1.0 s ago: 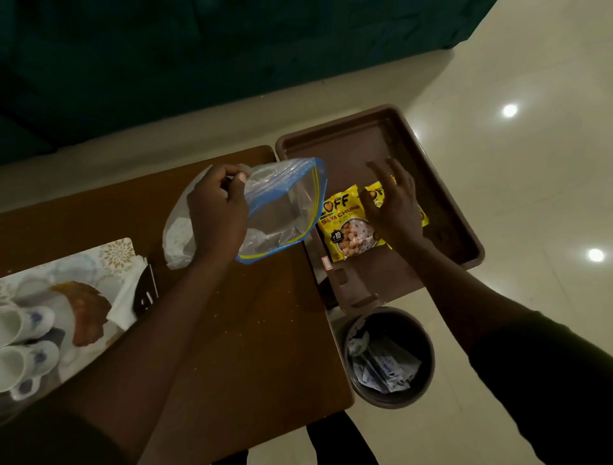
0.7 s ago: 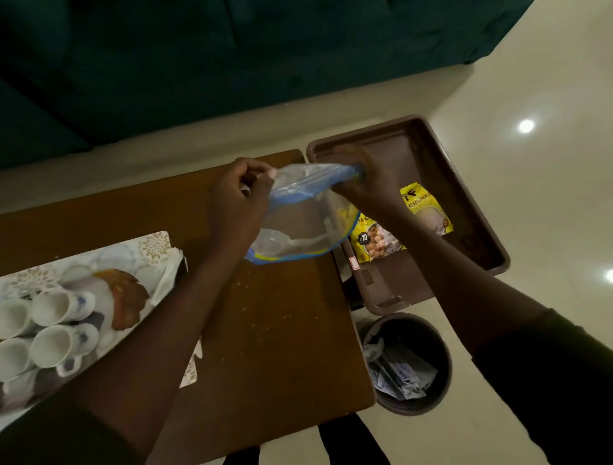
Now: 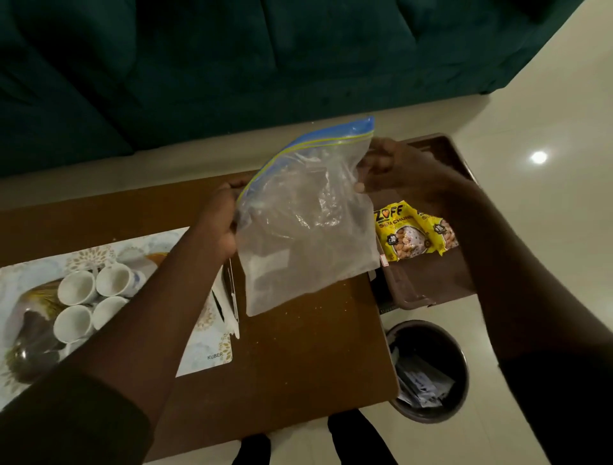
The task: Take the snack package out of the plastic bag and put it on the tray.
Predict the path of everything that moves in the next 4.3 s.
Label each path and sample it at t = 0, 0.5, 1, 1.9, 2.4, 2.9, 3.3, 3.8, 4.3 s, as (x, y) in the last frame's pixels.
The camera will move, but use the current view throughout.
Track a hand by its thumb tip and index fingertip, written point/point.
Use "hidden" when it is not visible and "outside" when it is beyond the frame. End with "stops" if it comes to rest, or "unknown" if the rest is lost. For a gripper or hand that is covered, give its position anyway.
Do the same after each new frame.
clear zip bag with blue seal: (306, 221) (335, 221) (347, 196) (342, 233) (352, 232) (371, 258) (420, 295) (453, 374) (417, 365)
left hand: (253, 190)/(267, 183) (284, 201)/(281, 192) (330, 218)/(278, 185) (319, 251)/(307, 203) (339, 232)/(332, 232) (372, 250)/(390, 255) (470, 288)/(462, 302) (473, 323)/(464, 327) (453, 305)/(450, 308)
right hand: (356, 192)/(347, 154) (374, 216)/(378, 206) (399, 213)/(390, 207) (387, 246)/(403, 191) (420, 207)/(420, 212) (375, 277)/(391, 257) (452, 319)/(468, 299) (480, 380)/(501, 374) (483, 365)/(490, 358)

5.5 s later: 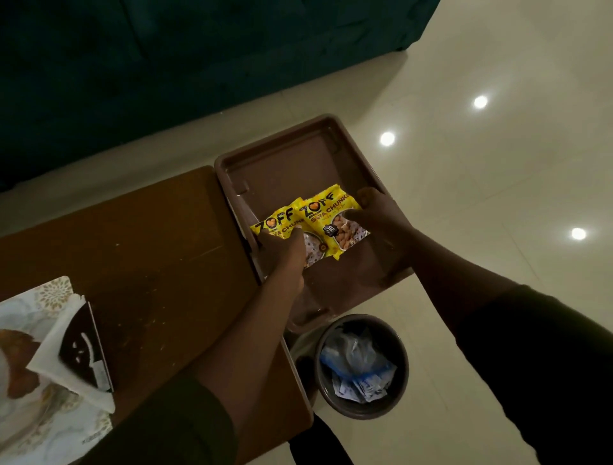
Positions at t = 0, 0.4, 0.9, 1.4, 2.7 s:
yellow Zoff soya chunks packet: (290, 233) (297, 235) (257, 212) (69, 233) outside
yellow Zoff soya chunks packet: (334, 220) (340, 223) (347, 203) (174, 185) outside
left hand: (297, 225)/(269, 230) (303, 232)/(277, 235) (249, 221)/(233, 207) (41, 244)/(20, 229) outside
right hand: (345, 212)/(359, 197) (342, 225)/(359, 213) (360, 199)/(351, 187) (175, 186)/(190, 159) outside

